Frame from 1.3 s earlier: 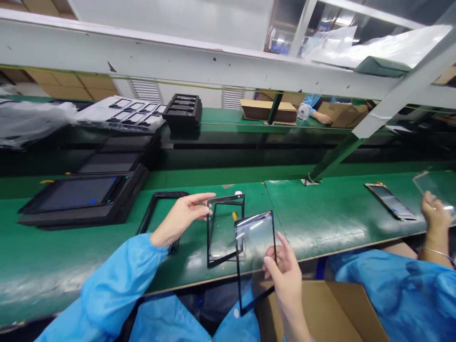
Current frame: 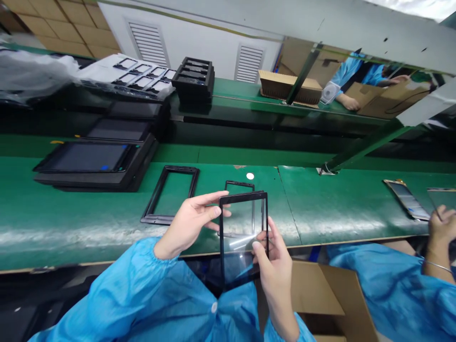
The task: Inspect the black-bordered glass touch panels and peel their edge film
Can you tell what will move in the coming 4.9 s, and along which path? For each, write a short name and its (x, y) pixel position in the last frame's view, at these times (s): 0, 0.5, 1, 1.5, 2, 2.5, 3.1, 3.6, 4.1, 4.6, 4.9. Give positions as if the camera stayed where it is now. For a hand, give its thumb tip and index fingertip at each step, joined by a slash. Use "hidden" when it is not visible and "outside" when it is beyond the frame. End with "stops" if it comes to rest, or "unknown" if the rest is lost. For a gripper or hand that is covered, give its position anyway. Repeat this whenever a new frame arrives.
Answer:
black-bordered glass touch panel: (244, 240) (250, 259) (247, 271) (247, 245) (245, 244) (239, 257) (241, 265) (246, 265) (247, 249) (230, 265) (215, 204)
thin black plastic bezel frame: (243, 238) (239, 257) (235, 266) (232, 246) (231, 245) (232, 258) (230, 267) (234, 265) (241, 250) (232, 264) (222, 203)
left hand: (226, 208)/(228, 193) (226, 224)/(230, 210) (234, 243)/(248, 217) (221, 222)/(212, 206) (215, 221)/(209, 205) (235, 233)/(243, 232) (237, 229)/(240, 218) (237, 245)/(248, 223) (225, 223)/(231, 207) (237, 243)/(249, 235) (180, 215)/(164, 185)
right hand: (256, 239)/(268, 219) (274, 223)/(270, 210) (251, 235)/(249, 222) (287, 230)/(273, 244) (285, 234)/(274, 230) (271, 241)/(266, 235) (279, 232)/(262, 246) (264, 232)/(256, 230) (282, 238)/(279, 232) (262, 241)/(261, 235) (252, 210)/(256, 202)

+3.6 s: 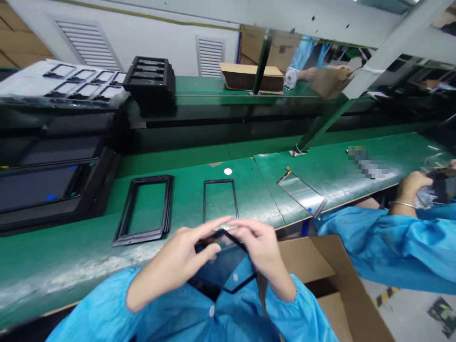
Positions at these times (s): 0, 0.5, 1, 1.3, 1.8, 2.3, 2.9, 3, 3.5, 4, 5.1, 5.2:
black-bordered glass touch panel: (223, 264) (227, 247) (217, 266) (193, 208) (68, 151) (60, 151) stops
black-bordered glass touch panel: (301, 194) (301, 194) (301, 194) (301, 194) (301, 194) (300, 196) (274, 220) (270, 217) (235, 245) (233, 248) (218, 242) (218, 248)
thin black plastic bezel frame: (223, 264) (227, 247) (216, 266) (190, 209) (60, 150) hidden hidden hidden hidden hidden hidden hidden
thin black plastic bezel frame: (220, 206) (220, 206) (220, 206) (220, 206) (220, 206) (220, 206) (214, 212) (216, 212) (220, 226) (221, 225) (229, 239) (228, 245)
left hand: (217, 245)/(226, 220) (201, 226)/(206, 208) (218, 243)/(229, 232) (145, 231)/(122, 203) (64, 150)/(65, 143) (122, 161)/(125, 156) (207, 185)/(208, 179) (203, 188)/(206, 178) (199, 213)/(202, 194) (198, 216)/(202, 198) (205, 218)/(205, 200) (206, 222)/(206, 205)
right hand: (242, 225)/(234, 225) (260, 226)/(259, 221) (243, 235)/(243, 228) (229, 206)/(234, 198) (251, 207)/(254, 197) (281, 205)/(285, 199) (281, 233)/(279, 226) (285, 231)/(286, 224) (248, 235)/(254, 215) (248, 238)/(254, 216) (248, 238)/(254, 217) (253, 231)/(259, 209)

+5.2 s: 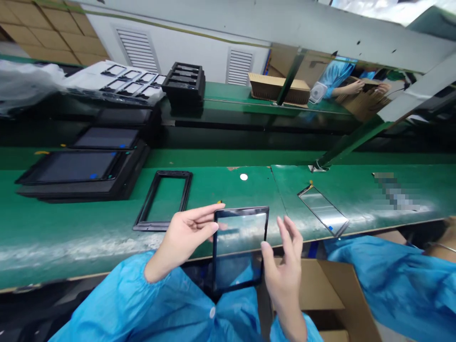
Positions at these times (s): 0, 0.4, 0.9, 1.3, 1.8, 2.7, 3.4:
black-bordered glass touch panel: (239, 249) (248, 262) (233, 254) (242, 250) (236, 258) (248, 260) (246, 245)
thin black plastic bezel frame: (239, 249) (236, 262) (229, 254) (232, 254) (233, 259) (233, 264) (238, 245)
left hand: (223, 222)/(224, 205) (218, 232)/(221, 216) (215, 230)/(217, 216) (212, 228)/(204, 213) (226, 236)/(234, 232) (229, 228)/(233, 217) (217, 220)/(216, 207)
right hand: (266, 239)/(275, 218) (267, 228)/(264, 222) (268, 234)/(256, 244) (283, 231)/(272, 245) (270, 242)/(264, 237) (276, 228)/(258, 235) (286, 236)/(280, 227)

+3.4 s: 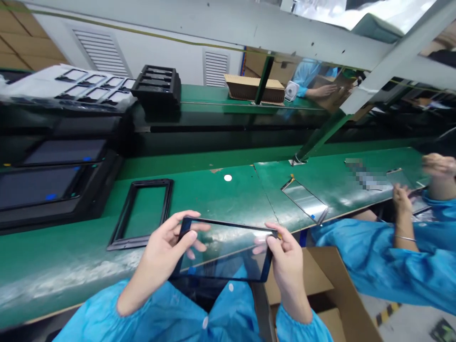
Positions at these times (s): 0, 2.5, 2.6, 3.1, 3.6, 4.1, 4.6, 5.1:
black-bordered glass touch panel: (225, 250) (80, 127) stops
black-bordered glass touch panel: (304, 201) (263, 235) (262, 229) (224, 243) (227, 244) (232, 243) (224, 254) (220, 259)
thin black plastic bezel frame: hidden (141, 216) (142, 217) (172, 197) (182, 195) (181, 203) (205, 223) (203, 226)
left hand: (199, 228)/(198, 214) (130, 187)/(125, 183) (131, 188)/(127, 184) (139, 186)/(138, 183) (159, 185)/(157, 184) (162, 182)/(159, 180) (181, 213)/(183, 197) (178, 222)/(180, 204)
right hand: (270, 233)/(264, 225) (273, 240)/(275, 233) (273, 230)/(276, 219) (232, 231)/(237, 219) (235, 232)/(238, 221) (241, 232)/(243, 220) (233, 235)/(238, 213) (227, 238)/(234, 216)

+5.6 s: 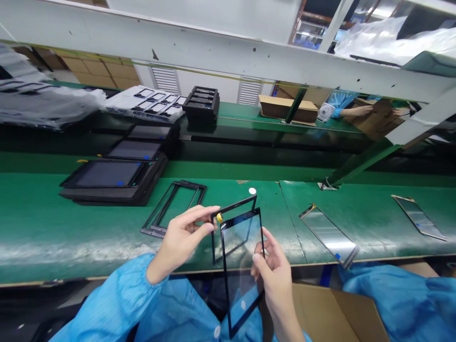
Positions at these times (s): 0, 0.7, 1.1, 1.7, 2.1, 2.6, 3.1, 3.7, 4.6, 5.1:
black-bordered glass touch panel: (244, 271) (246, 270) (245, 271) (247, 272) (244, 261) (244, 259) (240, 263) (243, 272) (237, 259) (237, 267)
thin black plastic bezel frame: (234, 230) (233, 233) (234, 232) (235, 232) (240, 251) (243, 256) (240, 263) (243, 272) (237, 259) (237, 267)
left hand: (215, 223)/(220, 209) (216, 226)/(223, 210) (216, 224)/(221, 209) (217, 228)/(224, 215) (222, 232)/(226, 215) (227, 231)/(227, 212) (226, 236)/(228, 221) (225, 246)/(231, 228) (218, 234)/(213, 224) (236, 243)/(244, 242)
right hand: (255, 250)/(260, 230) (256, 250)/(263, 230) (255, 251)/(261, 232) (257, 252)/(263, 232) (255, 252)/(266, 230) (255, 251)/(268, 230) (267, 242)/(274, 221) (265, 235)/(260, 233) (284, 241)/(274, 245) (270, 249)/(265, 245)

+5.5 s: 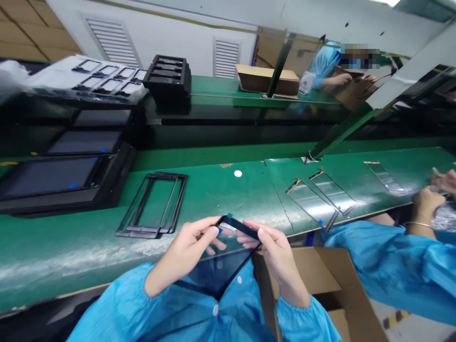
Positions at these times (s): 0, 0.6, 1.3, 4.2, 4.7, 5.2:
black-bordered glass touch panel: (217, 258) (228, 257) (235, 249) (155, 288) (25, 172) (21, 173)
thin black plastic bezel frame: (217, 258) (228, 257) (235, 249) (155, 288) (25, 172) (21, 173)
left hand: (223, 225)/(230, 218) (224, 236)/(227, 214) (213, 226)/(215, 207) (159, 269)/(175, 222) outside (144, 173)/(139, 170)
right hand: (256, 225)/(241, 222) (250, 225)/(240, 234) (270, 231)/(267, 228) (176, 241)/(172, 230) unknown

